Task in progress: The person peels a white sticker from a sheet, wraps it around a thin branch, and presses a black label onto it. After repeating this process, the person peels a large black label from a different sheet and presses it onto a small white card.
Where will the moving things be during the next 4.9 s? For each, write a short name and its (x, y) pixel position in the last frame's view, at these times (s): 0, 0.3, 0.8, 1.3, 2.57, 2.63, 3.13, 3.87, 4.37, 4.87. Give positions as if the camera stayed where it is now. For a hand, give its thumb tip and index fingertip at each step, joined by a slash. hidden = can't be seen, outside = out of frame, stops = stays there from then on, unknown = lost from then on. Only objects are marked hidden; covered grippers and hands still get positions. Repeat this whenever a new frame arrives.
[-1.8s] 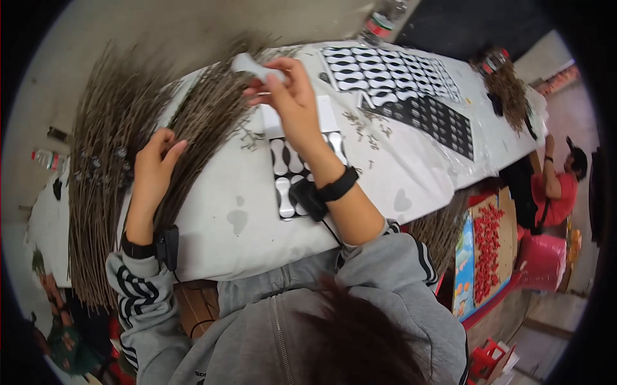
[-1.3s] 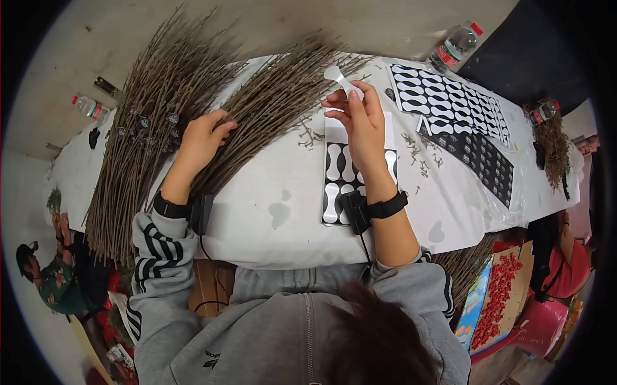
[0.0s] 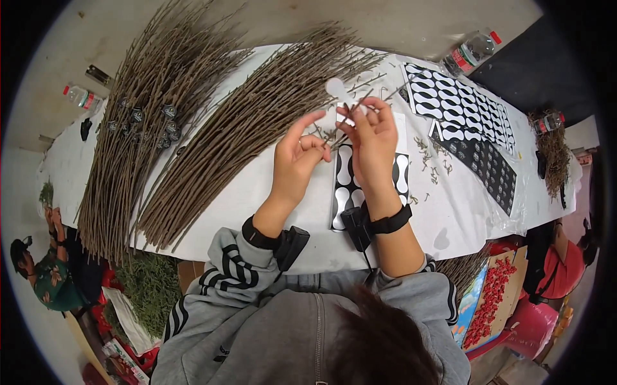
dumbbell-shaped sticker label, black with white back: (344, 98) (322, 112) (312, 122) (306, 119) (326, 125) stops
thin brown branch: (349, 117) (333, 127) (322, 127) (319, 129) (330, 141) (328, 141) (327, 143) stops
left hand: (320, 144)/(324, 121) (306, 132)/(314, 115) (299, 119)/(307, 120) (298, 117)/(303, 118) (307, 125)/(319, 126) stops
right hand: (358, 108)/(361, 99) (338, 120)/(342, 110) (329, 131)/(336, 119) (333, 133)/(328, 126) (339, 133)/(336, 126) (338, 132)/(337, 127) (337, 128)/(335, 122) stops

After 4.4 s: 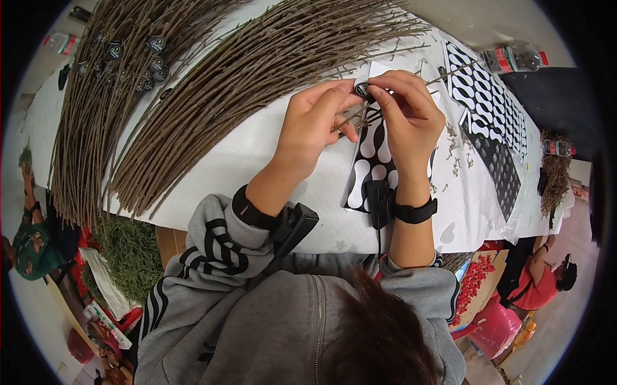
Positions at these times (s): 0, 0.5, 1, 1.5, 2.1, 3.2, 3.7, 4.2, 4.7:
dumbbell-shaped sticker label, black with white back: (362, 90) (362, 89) (362, 89) (363, 89) (363, 87) (370, 91) (372, 92) (373, 97) (354, 88)
thin brown branch: (360, 112) (359, 112) (359, 112) (360, 112) (360, 112) (367, 106) (328, 85) (333, 85) (309, 57)
right hand: (376, 91)/(375, 81) (374, 89)/(375, 80) (373, 90)/(373, 81) (372, 89)/(373, 80) (372, 88)/(373, 76) (411, 76)/(409, 66) (376, 87)/(364, 99) (378, 90)/(365, 99) (445, 86)/(400, 86)

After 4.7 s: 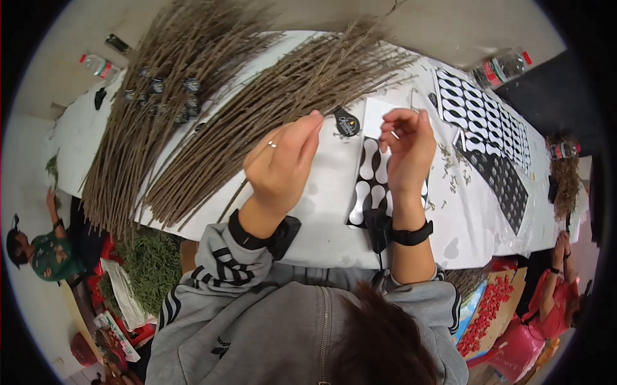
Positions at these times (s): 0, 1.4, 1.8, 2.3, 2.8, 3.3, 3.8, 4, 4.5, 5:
dumbbell-shaped sticker label, black with white back: (346, 122) hidden (145, 93) (145, 93) hidden hidden hidden hidden hidden hidden
thin brown branch: (310, 102) (125, 90) hidden hidden hidden hidden hidden hidden hidden hidden
black sheet with white dumbbell shapes: (378, 166) (378, 166) (378, 166) (394, 173) (411, 168) (440, 28) (477, 35) (486, 93) (487, 123) (487, 123)
sheet of black printed labels: (499, 180) (499, 180) (499, 180) (499, 180) (499, 180) (499, 180) (499, 180) (499, 180) (517, 200) (506, 187)
left hand: (315, 125)/(314, 113) (132, 98)/(129, 89) (134, 104)/(131, 91) (136, 101)/(132, 87) (252, 127)/(253, 79) outside/(413, 12) (444, 32)/(456, 43) (452, 97)/(450, 107) (466, 162)/(473, 145) (442, 150)/(449, 141)
right hand: (425, 112)/(388, 117) (414, 187)/(421, 145) (417, 210)/(421, 175) (411, 177)/(425, 150) (447, 159)/(454, 141) (536, 145)/(531, 133) (522, 116)/(518, 112) (522, 133)/(523, 135) (500, 175)/(502, 169) (480, 175)/(481, 165)

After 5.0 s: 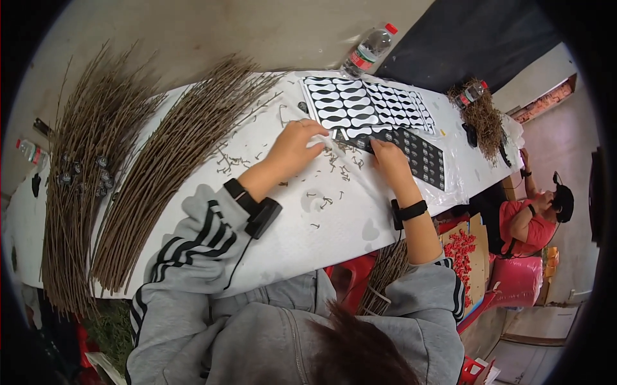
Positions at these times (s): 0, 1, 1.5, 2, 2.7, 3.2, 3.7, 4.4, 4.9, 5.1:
sheet of black printed labels: (410, 152) (402, 148) (404, 147) (378, 153) (289, 171) (285, 158) (266, 142) stops
left hand: (320, 147)/(325, 136) (270, 377)/(276, 354) (223, 356)/(235, 348) (265, 198)/(269, 185) (258, 92)/(267, 99) (249, 181)/(260, 190) (245, 213)/(238, 174) (243, 216)/(236, 181) (242, 220)/(235, 184) (242, 224)/(239, 185)
right hand: (377, 153)/(374, 144) (377, 150)/(373, 140) (380, 145)/(377, 137) (350, 159)/(350, 151) (330, 179)/(340, 147) (331, 135)/(339, 123) (260, 213)/(258, 199) (260, 213)/(260, 202) (253, 216)/(253, 208) (257, 215)/(257, 212)

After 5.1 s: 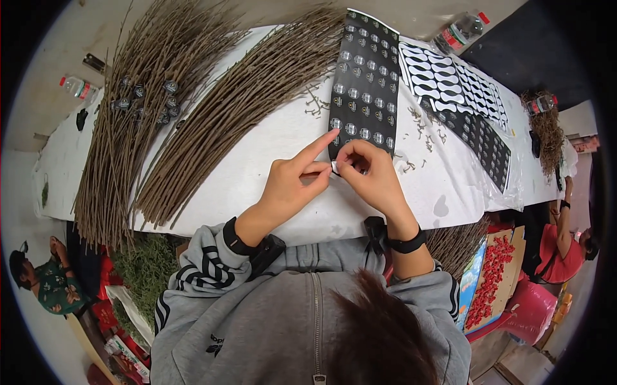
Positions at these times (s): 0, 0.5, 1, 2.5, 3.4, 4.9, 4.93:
dumbbell-shaped sticker label, black with white back: (340, 164) (351, 146) (361, 139) (398, 118) hidden (389, 152) (389, 153)
thin brown branch: hidden hidden hidden (220, 98) (176, 102) (336, 130) (336, 131)
left hand: (325, 171)/(330, 129) (295, 172)/(301, 142) (278, 164)/(293, 147) (212, 113)/(221, 109) (172, 111)/(171, 109) (326, 123)/(335, 128) (326, 123)/(335, 128)
right hand: (341, 165)/(341, 161) (366, 144)/(362, 143) (375, 139)/(373, 129) (405, 129)/(404, 115) (387, 161)/(362, 126) (401, 150)/(385, 133) (402, 150)/(385, 133)

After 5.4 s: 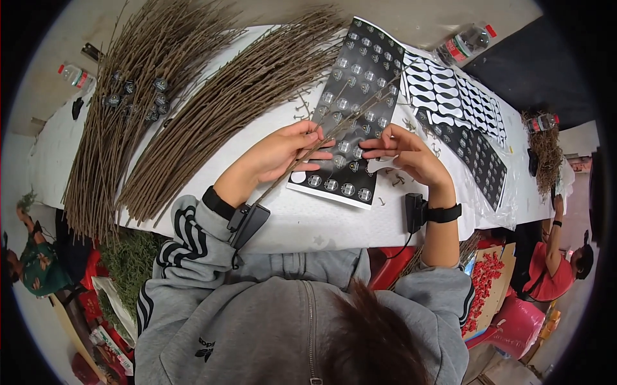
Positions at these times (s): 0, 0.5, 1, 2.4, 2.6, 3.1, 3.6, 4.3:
dumbbell-shaped sticker label, black with white back: (383, 166) (389, 166) (476, 168) (349, 67) (325, 78) (311, 90) (315, 86) (312, 91)
thin brown branch: (325, 141) (325, 141) (308, 111) (328, 99) (328, 98) (320, 100) (319, 100) (318, 96)
left hand: (316, 132)/(323, 139) (316, 136)/(326, 139) (306, 119)/(317, 114) (302, 95)/(316, 88) (300, 95)/(315, 89) (294, 91)/(305, 89) (294, 89)/(305, 90) (297, 85)/(305, 85)
right hand: (400, 164)/(386, 147) (406, 163)/(389, 147) (472, 233)/(478, 232) (358, 81)/(357, 72) (340, 88)/(338, 80) (326, 98)/(323, 91) stops

